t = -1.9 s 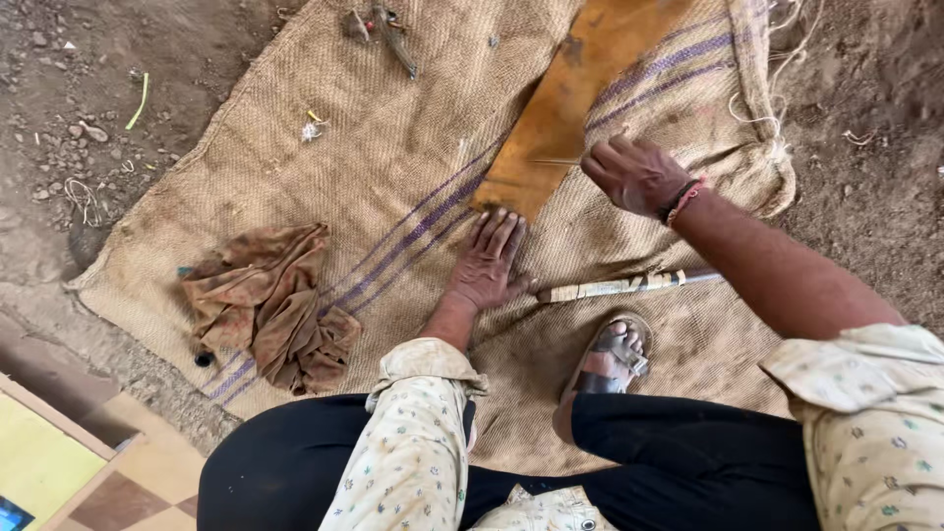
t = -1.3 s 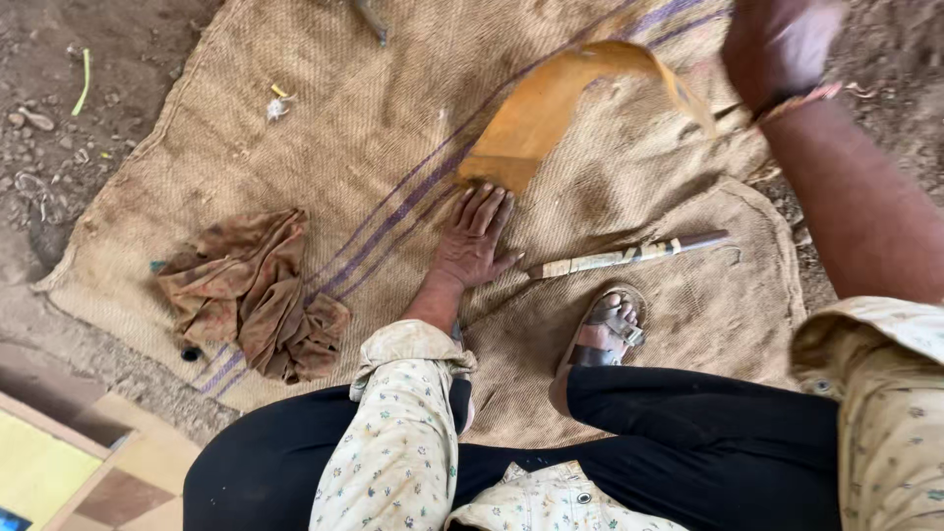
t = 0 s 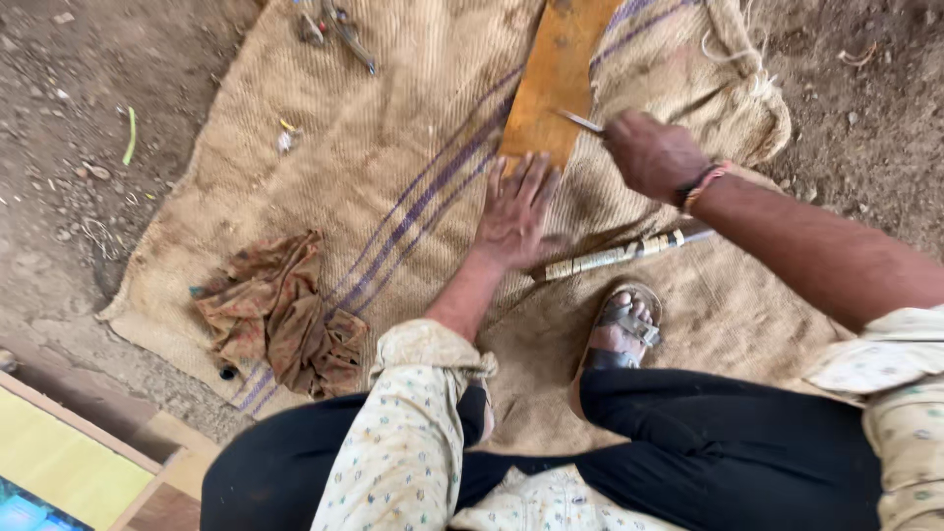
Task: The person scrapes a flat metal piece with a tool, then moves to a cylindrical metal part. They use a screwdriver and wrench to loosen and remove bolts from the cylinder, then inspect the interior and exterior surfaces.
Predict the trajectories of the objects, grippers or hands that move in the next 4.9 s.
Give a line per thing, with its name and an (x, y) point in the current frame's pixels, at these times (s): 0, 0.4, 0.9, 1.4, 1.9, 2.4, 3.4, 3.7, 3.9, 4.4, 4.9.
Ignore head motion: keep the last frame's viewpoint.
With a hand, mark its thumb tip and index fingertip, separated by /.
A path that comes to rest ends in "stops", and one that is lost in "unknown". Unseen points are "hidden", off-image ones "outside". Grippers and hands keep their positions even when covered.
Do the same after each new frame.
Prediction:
flat orange-brown sheet strip: (561, 71) (568, 45) (549, 69) (539, 84) (547, 75) (547, 66) (559, 39) (562, 42) (558, 44) (550, 57) (546, 72)
metal scissors: (590, 127) outside (570, 93) (634, 16) hidden hidden hidden hidden hidden hidden hidden
left hand: (570, 218)/(561, 163) (536, 195)/(558, 212) (555, 212)/(527, 178) (554, 224)/(518, 181) (557, 229)/(523, 175) (549, 227)/(511, 177) (552, 229)/(519, 172) (551, 229)/(518, 169) (551, 232)/(518, 181) (544, 230)/(516, 176) (545, 232)/(520, 174)
right hand: (619, 146)/(633, 146) (664, 20)/(668, 16) (605, 95)/(606, 95) (647, 49)/(644, 32) (644, 31)/(638, 25) (604, 59)/(598, 39) (642, 20)/(644, 9) outside outside (645, 81)/(648, 84) (654, 77)/(654, 56)

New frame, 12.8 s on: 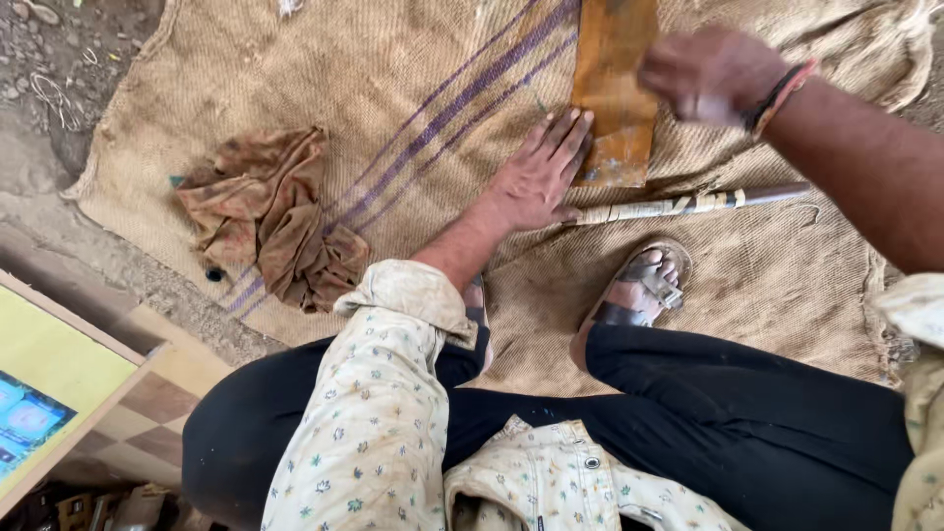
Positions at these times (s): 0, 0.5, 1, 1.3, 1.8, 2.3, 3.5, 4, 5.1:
flat orange-brown sheet strip: (617, 74) (625, 22) outside (330, 4) (546, 174) (430, 232) outside outside hidden
left hand: (576, 217)/(585, 135) (572, 187)/(586, 128) outside (249, 67)/(243, 25) (371, 396)/(402, 389) (395, 381)/(412, 354) outside outside unknown
right hand: (628, 78)/(636, 67) outside outside (746, 161)/(785, 95) (733, 149)/(738, 132) outside/(710, 7) unknown

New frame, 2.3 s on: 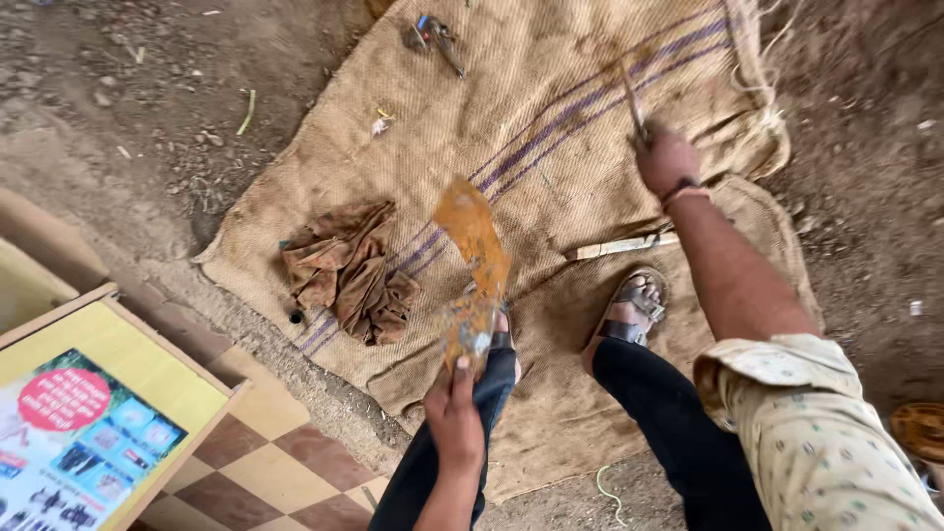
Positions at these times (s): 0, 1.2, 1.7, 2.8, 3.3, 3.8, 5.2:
flat orange-brown sheet strip: (479, 265) outside outside hidden hidden hidden hidden
metal scissors: (636, 112) outside outside hidden hidden hidden hidden
left hand: (462, 364)/(469, 351) outside outside unknown
right hand: (619, 125)/(635, 129) outside outside unknown

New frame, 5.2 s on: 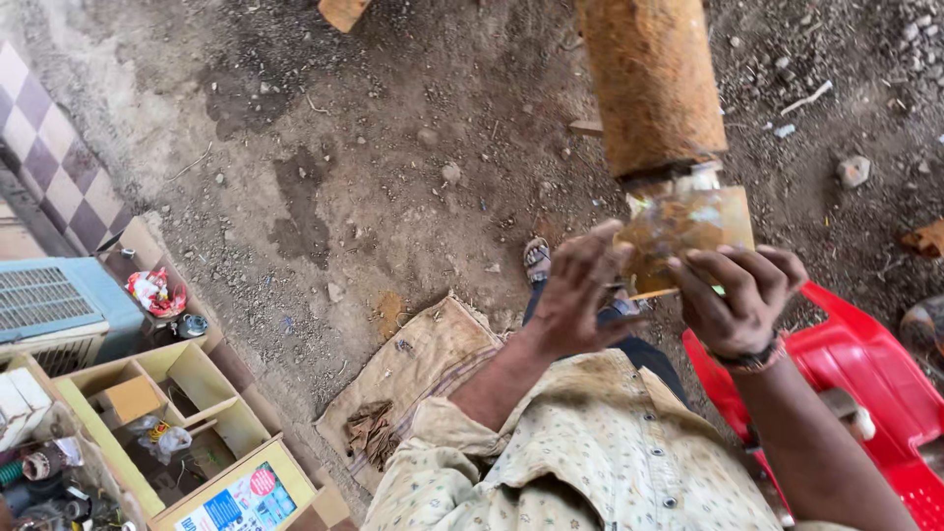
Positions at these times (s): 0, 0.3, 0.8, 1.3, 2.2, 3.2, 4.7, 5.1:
flat orange-brown sheet strip: (686, 236) (652, 225) (665, 232) (681, 215) (700, 196) (630, 181) hidden hidden
left hand: (644, 315)/(618, 248) (652, 278)/(657, 240) (629, 271)/(644, 246) (640, 264)/(657, 234) (650, 254)/(660, 218) (519, 187)/(504, 168) outside outside
right hand: (672, 272)/(666, 262) (671, 267)/(662, 261) (693, 259)/(686, 243) (706, 237)/(701, 211) (686, 251)/(678, 207) (674, 215)/(674, 169) outside outside

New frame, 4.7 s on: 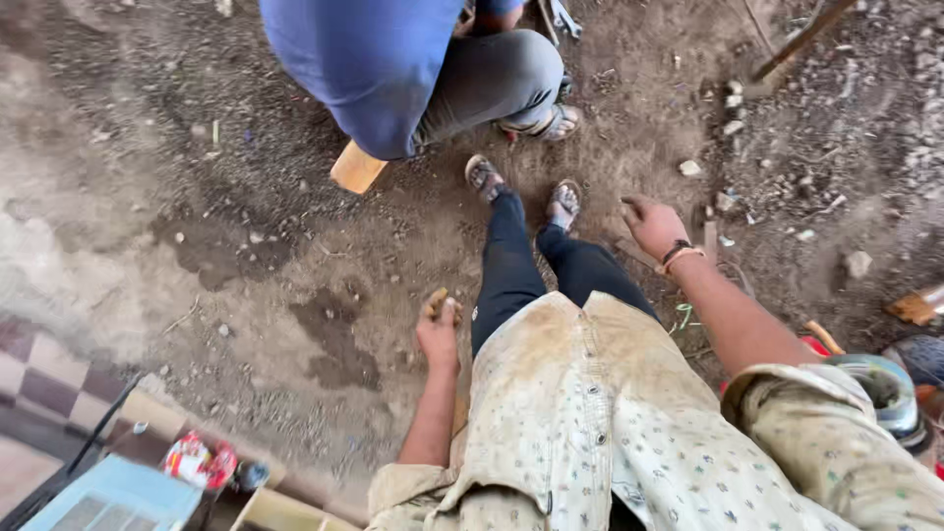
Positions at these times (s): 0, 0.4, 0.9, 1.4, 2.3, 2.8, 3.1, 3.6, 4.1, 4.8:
rusty orange cylinder with bolted flange: hidden hidden (444, 16) (444, 16) (444, 16) (447, 40) (431, 61) (425, 33) (420, 13) (424, 12)
left hand: (453, 302)/(445, 292) (374, 238)/(361, 225) (500, 262)/(492, 264) (631, 287)/(620, 277) (486, 82)/(488, 73) (463, 100)/(458, 83) (475, 104)/(470, 89) (432, 72)/(419, 71) (442, 73)/(428, 79) (443, 71)/(429, 74)
right hand: (609, 217)/(610, 204) (625, 170)/(624, 142) (656, 110)/(648, 103) (726, 107)/(713, 109) (514, 4)/(526, 9) (474, 24)/(470, 33) (483, 35)/(479, 44) (488, 41)/(484, 44) (494, 41)/(484, 41) (528, 6)/(520, 10)

